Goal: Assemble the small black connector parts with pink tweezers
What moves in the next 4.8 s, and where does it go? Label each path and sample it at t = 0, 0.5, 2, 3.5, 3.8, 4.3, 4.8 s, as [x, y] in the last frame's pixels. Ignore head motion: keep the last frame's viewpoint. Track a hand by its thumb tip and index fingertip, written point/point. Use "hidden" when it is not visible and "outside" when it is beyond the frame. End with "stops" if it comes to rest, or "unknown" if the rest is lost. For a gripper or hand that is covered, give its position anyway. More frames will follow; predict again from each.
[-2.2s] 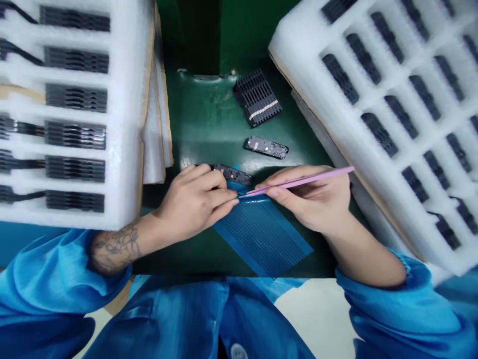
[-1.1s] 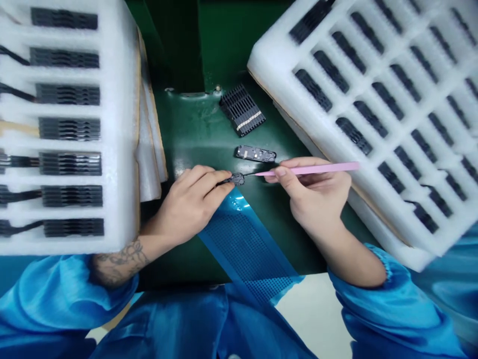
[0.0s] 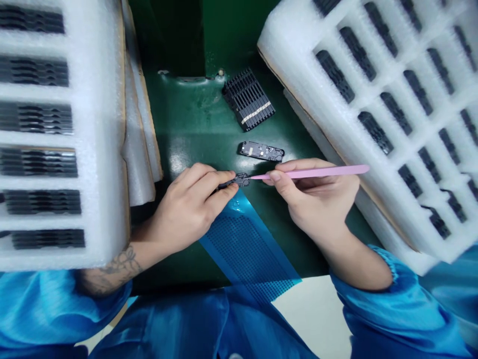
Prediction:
pink tweezers: [310, 174] [310, 175] [308, 195] [349, 221] [337, 187] [326, 198] [314, 192]
blue film sheet: [249, 245] [249, 245] [249, 245] [249, 245] [254, 247] [258, 248] [257, 245]
left hand: [229, 196]/[239, 191] [229, 194]/[245, 182] [228, 197]/[235, 193] [236, 211]/[241, 193] [236, 206]/[247, 196] [235, 197]/[231, 193] [236, 199]/[234, 194]
right hand: [269, 173]/[276, 169] [267, 173]/[274, 170] [281, 196]/[271, 190] [442, 151]/[343, 206] [333, 188]/[318, 183] [283, 218]/[283, 197] [264, 203]/[267, 194]

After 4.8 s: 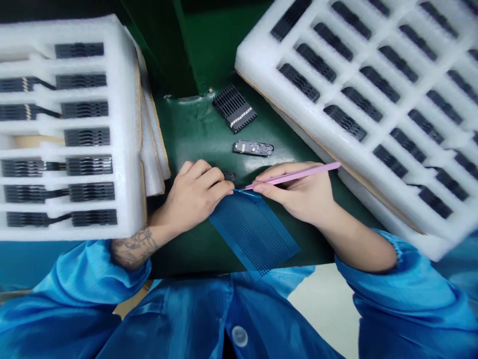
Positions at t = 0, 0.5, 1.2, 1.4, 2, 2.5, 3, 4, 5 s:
pink tweezers: [291, 177] [292, 177] [297, 171] [300, 167] [300, 165] [292, 166] stops
left hand: [231, 190]/[230, 187] [232, 191]/[230, 187] [233, 191]/[231, 186] [233, 198]/[233, 185] [228, 192]/[233, 186] [230, 192]/[233, 188] [229, 192]/[234, 187] [229, 191]/[239, 181] [229, 192]/[236, 184]
right hand: [252, 189]/[254, 183] [251, 189]/[254, 184] [254, 182]/[260, 179] [259, 175]/[264, 173] [257, 172]/[262, 172] [250, 172]/[255, 173] stops

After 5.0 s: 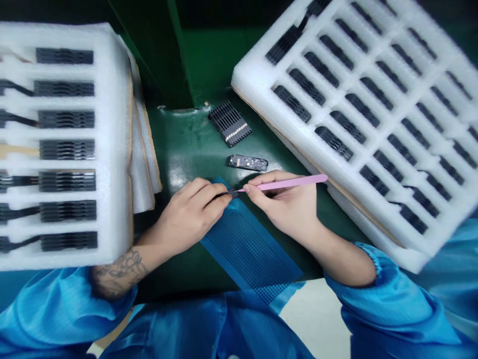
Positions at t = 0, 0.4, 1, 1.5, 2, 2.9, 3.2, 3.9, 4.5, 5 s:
pink tweezers: [284, 183] [284, 184] [246, 206] [277, 174] [277, 184] [307, 239] [252, 225] [257, 214] [258, 212] [254, 205]
blue film sheet: [248, 246] [248, 246] [248, 246] [248, 246] [248, 246] [248, 246] [254, 250] [245, 251] [234, 252] [234, 252]
small black circuit board: [226, 193] [227, 193] [229, 196] [246, 162] hidden hidden hidden hidden hidden hidden
stack of black circuit boards: [247, 163] [247, 163] [247, 163] [247, 163] [245, 177] [222, 257] outside outside hidden hidden
left hand: [223, 207]/[230, 199] [223, 207]/[231, 198] [224, 209]/[230, 206] [224, 207]/[229, 199] [224, 200]/[223, 181] [174, 328]/[163, 319] unknown
right hand: [245, 186]/[248, 188] [244, 187]/[248, 188] [239, 205]/[234, 206] [269, 165]/[264, 171] [249, 189]/[267, 186] [256, 239]/[284, 251] [231, 236]/[240, 227] [234, 221]/[247, 210] [231, 216]/[243, 206] [231, 216]/[246, 206]

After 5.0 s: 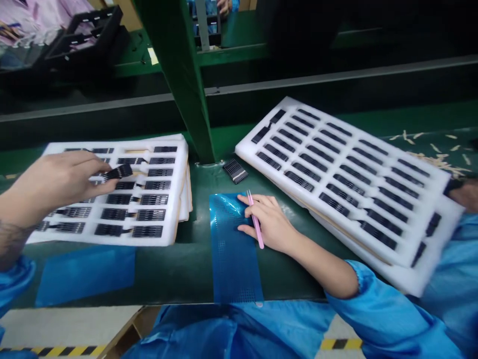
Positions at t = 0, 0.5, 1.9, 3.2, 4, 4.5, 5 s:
pink tweezers: [255, 219] [248, 239] [275, 215] [267, 212] [268, 211] [267, 211] [270, 206]
stack of black circuit boards: [118, 173] [231, 209] [237, 195] stops
left hand: [114, 180]/[105, 166] [231, 227]/[222, 216] [236, 225]/[238, 210] [237, 219]/[238, 213] stops
right hand: [240, 227]/[249, 220] [231, 229]/[240, 232] [254, 216]/[244, 218] [245, 219]/[246, 214] [245, 217]/[245, 214] [244, 217]/[245, 214] [245, 213]/[249, 211]

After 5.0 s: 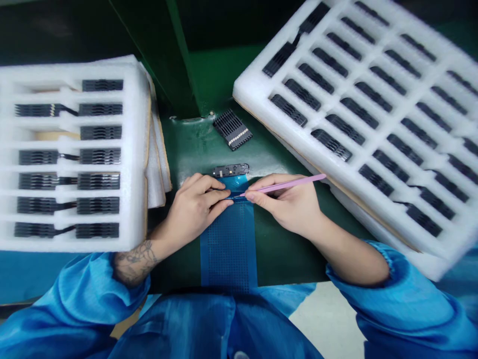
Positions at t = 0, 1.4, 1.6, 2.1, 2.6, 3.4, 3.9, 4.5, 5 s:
pink tweezers: [281, 185] [292, 186] [291, 186] [294, 184] [308, 168] [303, 168] [298, 162] [311, 165] [302, 169]
blue film sheet: [229, 239] [245, 243] [245, 243] [245, 243] [243, 235] stops
stack of black circuit boards: [231, 171] [231, 171] [231, 171] [231, 171] [236, 166] [238, 180] [240, 179] [242, 178] [236, 181]
left hand: [230, 203]/[231, 194] [236, 198]/[239, 195] [236, 198]/[239, 195] [237, 199]/[239, 194] [224, 178]/[227, 170] [227, 193]/[232, 187] unknown
right hand: [242, 198]/[247, 193] [250, 196]/[254, 191] [248, 195]/[253, 192] [253, 191]/[258, 189] [260, 172]/[267, 169] [262, 172]/[268, 169] [264, 175]/[272, 165] [267, 168]/[272, 166] [260, 174]/[266, 172]

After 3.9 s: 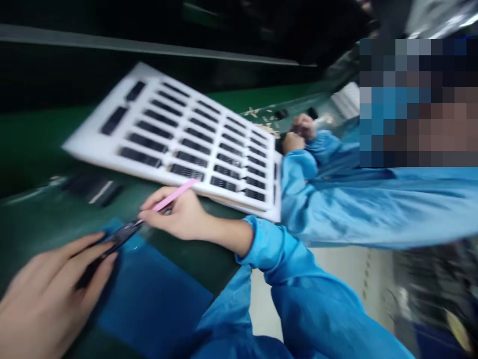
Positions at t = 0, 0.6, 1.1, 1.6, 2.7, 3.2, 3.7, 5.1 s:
pink tweezers: [168, 200] [179, 199] [174, 204] [172, 204] [172, 205] [159, 240] [155, 236] [159, 230]
blue film sheet: [149, 294] [149, 294] [149, 294] [149, 294] [149, 294] [149, 294] [149, 294] [158, 285]
stack of black circuit boards: [125, 237] [127, 235] [122, 241] [122, 240] [124, 239] [113, 249] [101, 239] [116, 244]
small black circuit board: hidden hidden hidden hidden hidden [124, 238] [130, 224] [139, 210]
right hand: [136, 228]/[149, 212] [144, 217]/[151, 211] [143, 222]/[150, 217] [141, 222]/[148, 216] [141, 221]/[148, 218] [141, 241]/[136, 246] [148, 237]/[138, 237] [132, 256]/[131, 250]

